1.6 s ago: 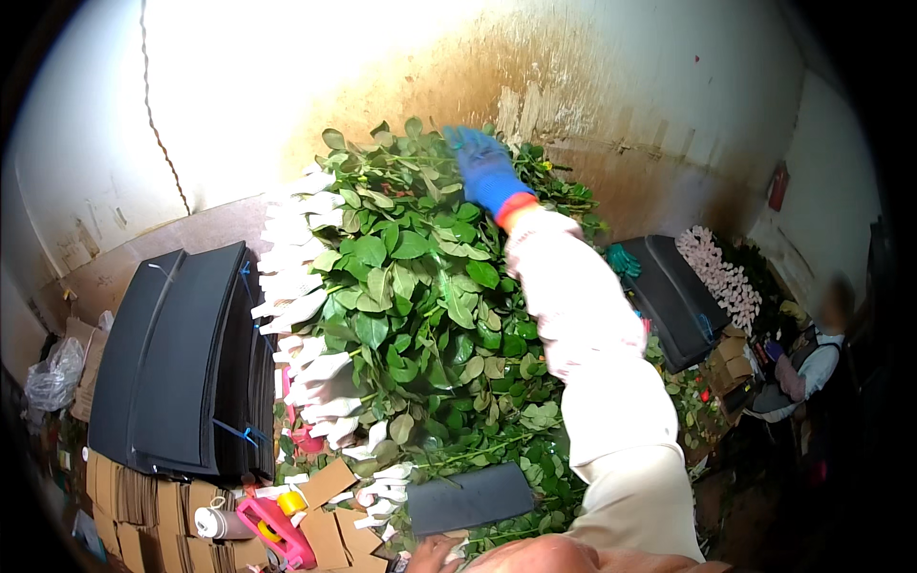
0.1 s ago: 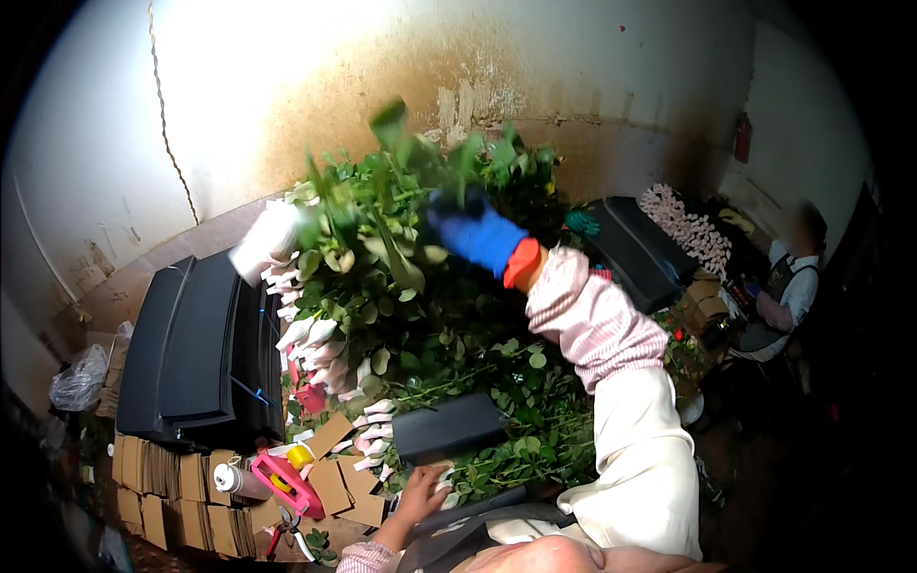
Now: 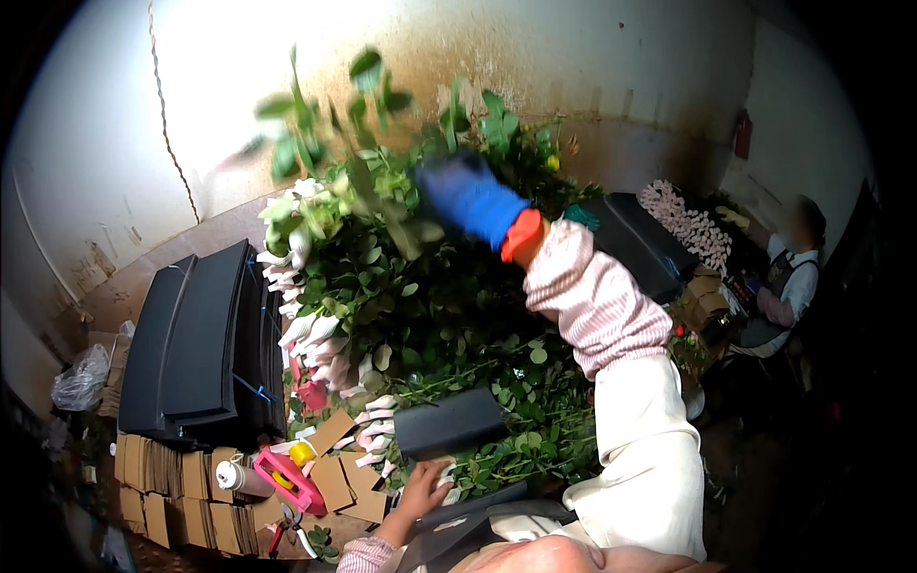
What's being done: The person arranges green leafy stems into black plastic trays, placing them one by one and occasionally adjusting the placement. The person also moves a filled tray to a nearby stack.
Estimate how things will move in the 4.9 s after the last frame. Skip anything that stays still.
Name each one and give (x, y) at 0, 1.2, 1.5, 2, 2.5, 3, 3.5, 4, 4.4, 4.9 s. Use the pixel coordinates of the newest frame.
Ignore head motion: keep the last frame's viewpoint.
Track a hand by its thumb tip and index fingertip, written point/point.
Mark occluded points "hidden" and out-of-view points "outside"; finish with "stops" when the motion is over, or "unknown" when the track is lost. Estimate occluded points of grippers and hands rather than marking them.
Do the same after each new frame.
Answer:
bunch of leafy rose stems: (375, 150) (498, 444) (508, 456) (503, 451) (501, 454) stops
left hand: (451, 486)/(448, 463) (442, 481)/(426, 457) (446, 477)/(429, 459) (443, 475)/(431, 457) (439, 477)/(439, 463) (435, 475)/(425, 459) stops
right hand: (437, 179)/(422, 159) (536, 448)/(511, 439) (544, 438)/(529, 430) (532, 442)/(521, 434) (532, 443)/(517, 435) (523, 446)/(517, 441) (518, 327)/(521, 303) (562, 308)/(557, 287) (533, 344)/(503, 335) (462, 330)/(447, 313)

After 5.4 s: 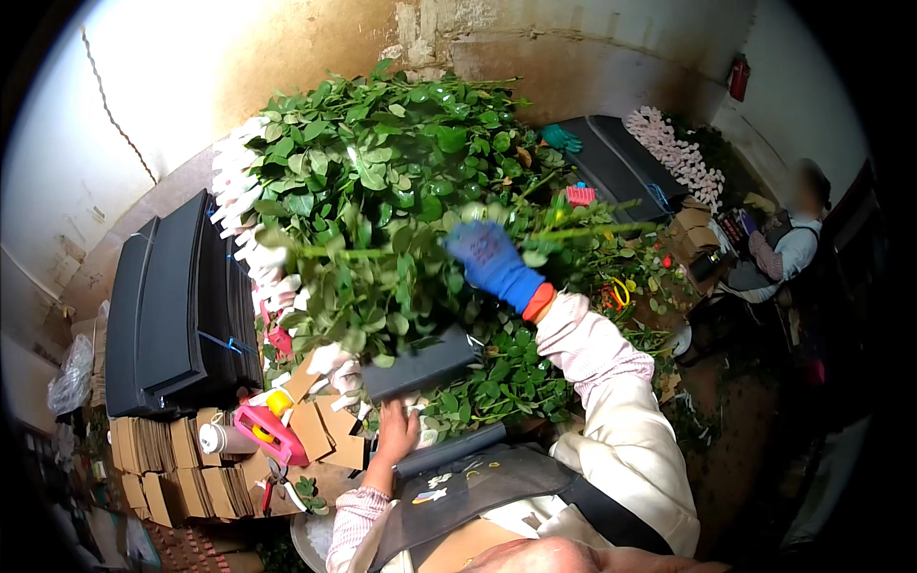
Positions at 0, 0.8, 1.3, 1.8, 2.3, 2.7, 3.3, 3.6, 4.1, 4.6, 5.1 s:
bunch of leafy rose stems: (484, 394) (484, 394) (484, 394) (484, 394) (484, 394) (484, 394) (484, 394) (484, 394) (484, 394) (468, 399) (440, 405)
leafy rose stem with white net: (415, 255) (401, 235) (400, 289) (397, 309) (397, 309) (397, 309) (397, 309) hidden hidden hidden hidden
bunch of leafy rose stems: hidden hidden hidden hidden (345, 100) (341, 114) (369, 209) (418, 298) (403, 299) stops
left hand: (415, 415)/(402, 400) (418, 415)/(405, 399) (415, 415)/(402, 398) (422, 413)/(408, 398) (425, 418)/(411, 406) (425, 426)/(404, 409) (420, 417)/(405, 403) (418, 416)/(405, 400) (421, 412)/(407, 393) (429, 422)/(422, 405) (425, 408)/(419, 397)
right hand: (468, 258)/(457, 247) (464, 223)/(448, 189) (450, 280)/(434, 265) (450, 285)/(443, 268) (368, 100)/(356, 66) (371, 107)/(361, 99) (410, 199)/(378, 179) (471, 325)/(450, 299) (471, 309)/(458, 295) (522, 370)/(495, 357) (442, 396)/(446, 379)

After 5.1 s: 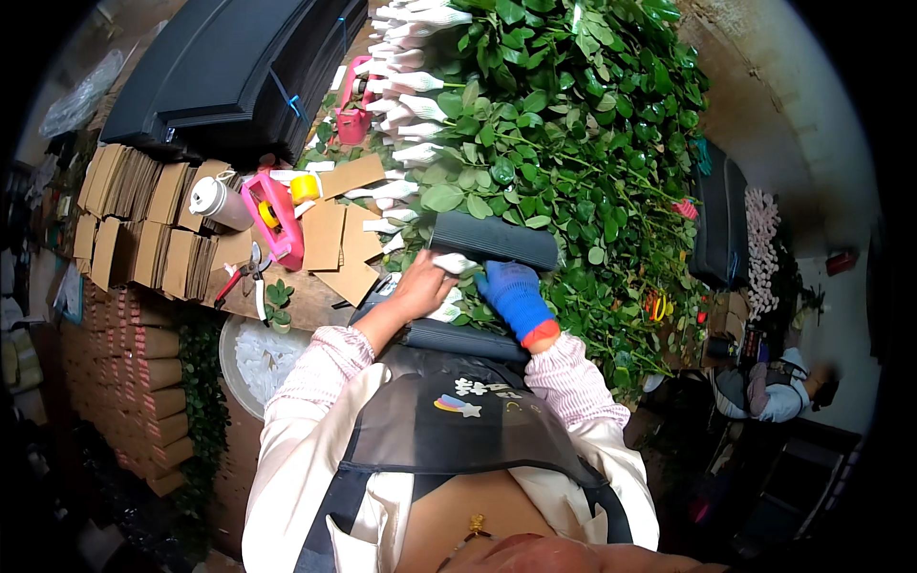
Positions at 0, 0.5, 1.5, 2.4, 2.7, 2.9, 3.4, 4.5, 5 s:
white bud net sleeves: (447, 286) (444, 282) (437, 287) (388, 288) (421, 299) (409, 300) hidden hidden hidden
left hand: (454, 280)/(452, 266) (428, 261)/(424, 269) (425, 274)/(415, 279) (403, 295)/(393, 292) (434, 308)/(422, 302) (421, 298)/(417, 305) (355, 344)/(340, 337) (443, 304)/(434, 268) (447, 292)/(439, 277)
right hand: (476, 280)/(488, 266) (480, 278)/(490, 265) (467, 285)/(482, 280) (463, 310)/(475, 300) (460, 320)/(468, 308) (459, 318)/(465, 312) (453, 320)/(461, 314) (459, 295)/(465, 289) (463, 284)/(473, 273)

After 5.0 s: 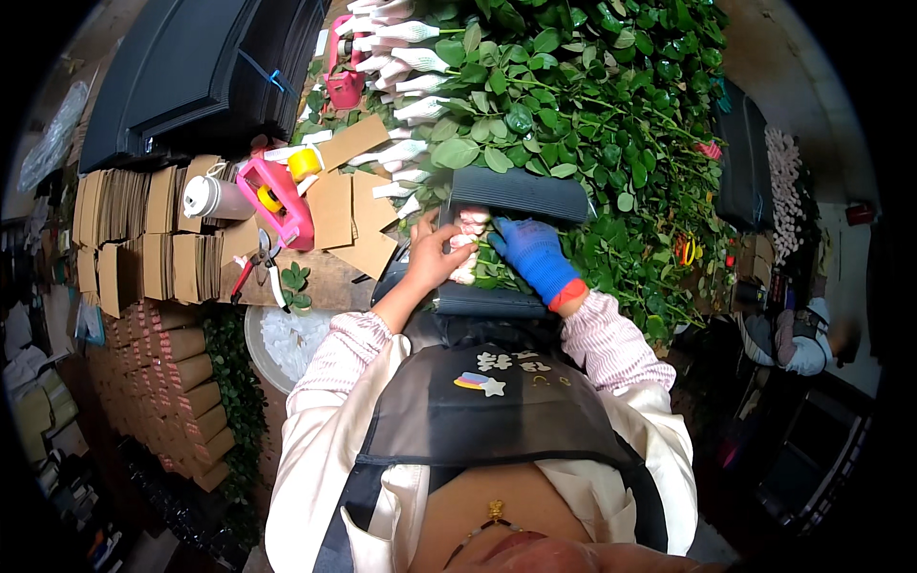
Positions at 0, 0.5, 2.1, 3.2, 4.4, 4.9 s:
black corrugated wrapping sheet: (516, 199) (516, 199) (516, 199) (509, 261) (529, 200) (521, 215)
brown cardboard piece: (331, 211) (331, 211) (331, 211) (331, 211) (329, 214) (494, 258)
left hand: (472, 251)/(462, 234) (471, 249)/(450, 216) (469, 234)/(456, 216) (462, 242)/(465, 227) (503, 263)/(519, 230) (492, 263)/(509, 227)
right hand: (488, 241)/(498, 227) (484, 234)/(490, 218) (550, 205)/(547, 187) (525, 265)/(514, 241) (369, 236)/(351, 218) (516, 256)/(511, 257)

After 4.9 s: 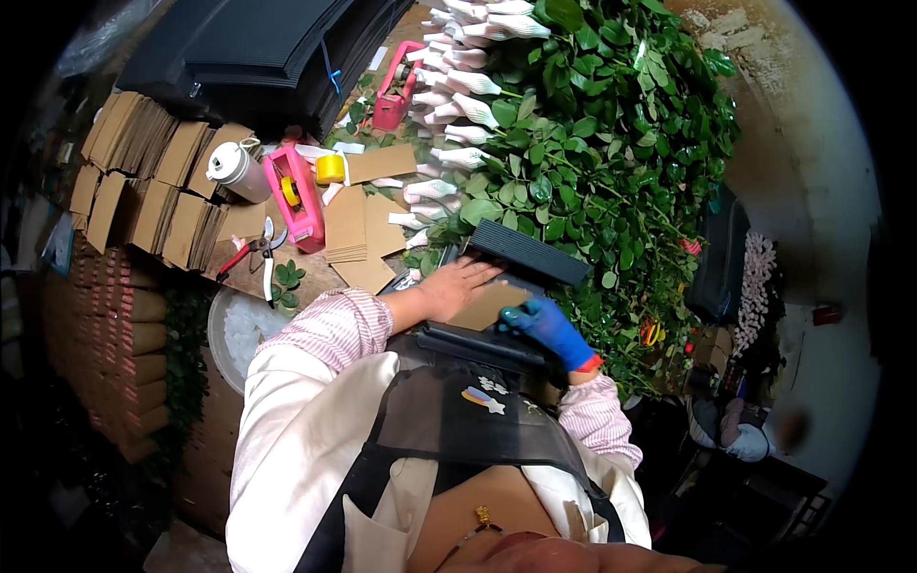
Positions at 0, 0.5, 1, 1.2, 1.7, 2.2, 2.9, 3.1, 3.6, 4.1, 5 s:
brown cardboard piece: (487, 305) (470, 287) (483, 280) stops
bunch of leafy rose stems: (556, 186) (556, 186) (572, 183) (569, 201) (605, 200) (578, 245) (670, 269) (580, 277) (530, 326) (522, 318) (547, 329)
left hand: (478, 310)/(501, 281) (455, 296)/(469, 286) (455, 301)/(462, 292) (450, 303)/(457, 292) (446, 301)/(452, 289) (461, 323)/(476, 280) (455, 291)/(472, 275) (451, 290)/(463, 272) (440, 283)/(455, 274) (453, 302)/(463, 280) (452, 298)/(458, 283)
right hand: (505, 308)/(499, 308) (475, 307)/(482, 310) (604, 194)/(611, 175) (622, 232)/(625, 215) (629, 200)/(638, 180) (604, 254)/(609, 237) (661, 325)/(678, 296) (597, 325)/(594, 298) (563, 347)/(556, 333) (550, 347)/(545, 330) (552, 348)/(554, 333)

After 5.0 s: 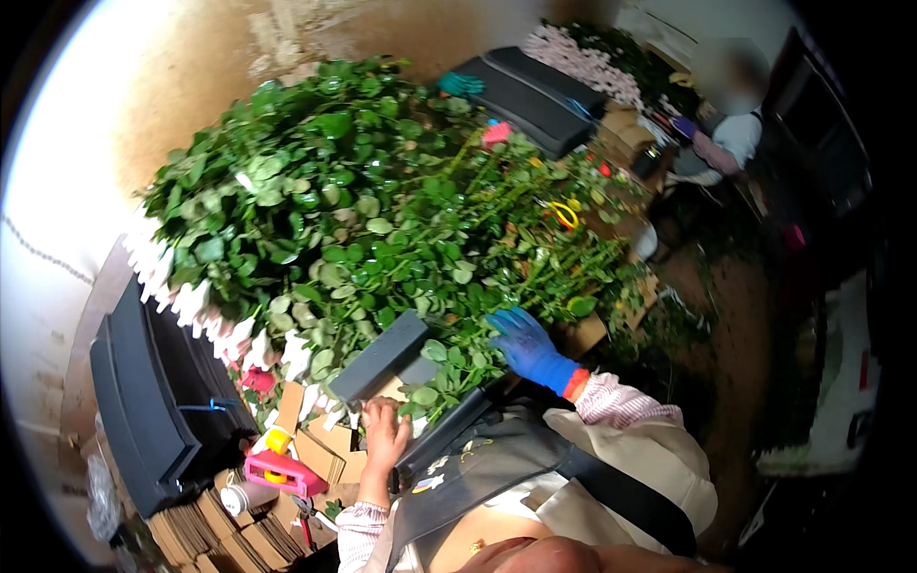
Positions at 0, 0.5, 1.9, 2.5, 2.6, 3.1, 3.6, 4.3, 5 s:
yellow and orange scissors: (560, 215) (560, 215) (595, 160) (310, 198) (296, 189) (289, 175) (332, 153) (322, 108) (374, 165)
large bundle of netted roses: hidden hidden (260, 178) (260, 178) (260, 178) (260, 178) (260, 178) (257, 172) (285, 201)
left hand: (408, 418)/(399, 408) (415, 435)/(399, 412) (420, 435)/(401, 411) (424, 424)/(407, 403) (425, 423)/(408, 402) (432, 423)/(415, 401) (435, 427)/(418, 405) (433, 428)/(416, 406) (428, 429)/(410, 408)
right hand: (508, 351)/(493, 343) (538, 251)/(531, 238) (592, 166)/(588, 162) (330, 217)/(346, 175) (310, 206)/(331, 166) (313, 186)/(320, 155) (361, 134)/(348, 125) (301, 88)/(307, 78) (392, 156)/(398, 150)

